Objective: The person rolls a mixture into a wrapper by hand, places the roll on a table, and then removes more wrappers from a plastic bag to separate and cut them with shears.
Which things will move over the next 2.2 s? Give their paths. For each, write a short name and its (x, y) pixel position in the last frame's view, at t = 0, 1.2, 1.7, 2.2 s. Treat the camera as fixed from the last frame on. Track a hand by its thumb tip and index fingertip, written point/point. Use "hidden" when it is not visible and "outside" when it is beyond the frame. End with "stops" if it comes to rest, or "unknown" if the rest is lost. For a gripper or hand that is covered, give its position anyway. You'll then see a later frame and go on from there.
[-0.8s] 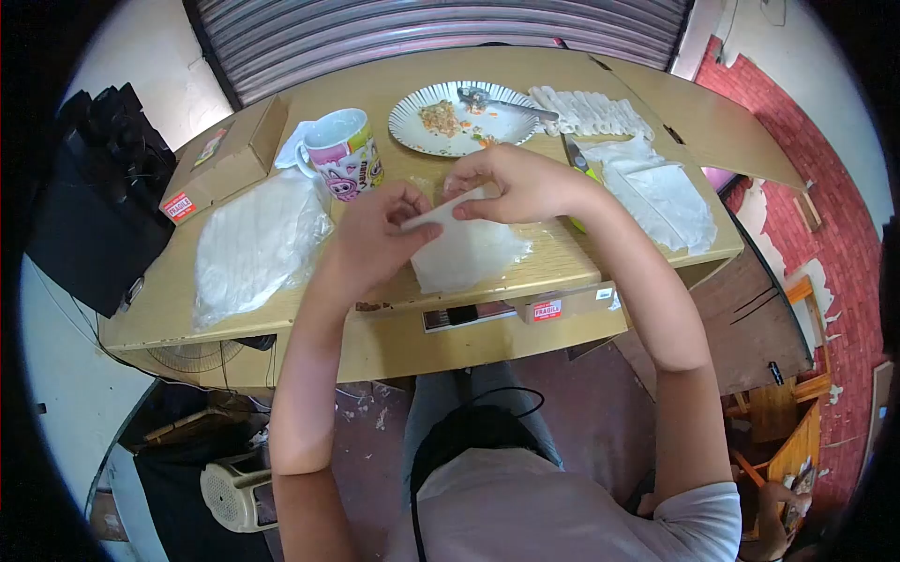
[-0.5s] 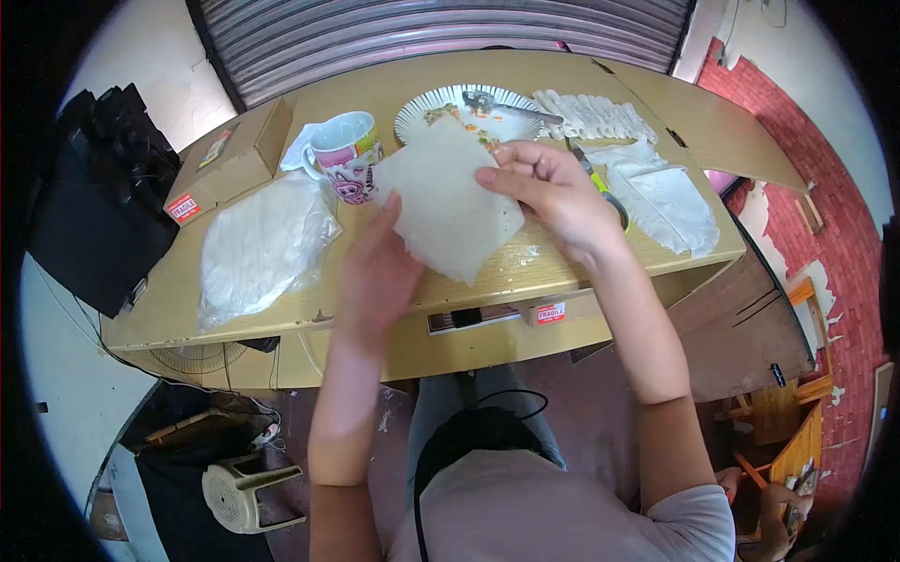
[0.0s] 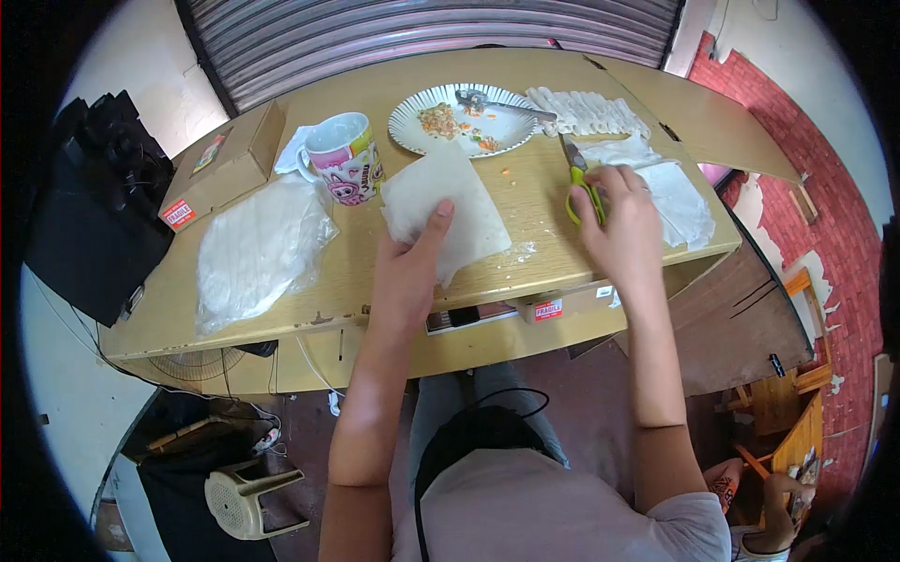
green-handled kitchen shears: (581, 180) (589, 274) (568, 328) (539, 301)
left hand: (446, 203)/(436, 191) (444, 201)/(436, 190) (426, 199)/(426, 182) (432, 202)/(432, 185)
right hand: (575, 189)/(588, 179) (590, 337)/(595, 309) (641, 387)/(568, 372) (611, 357)/(532, 342)

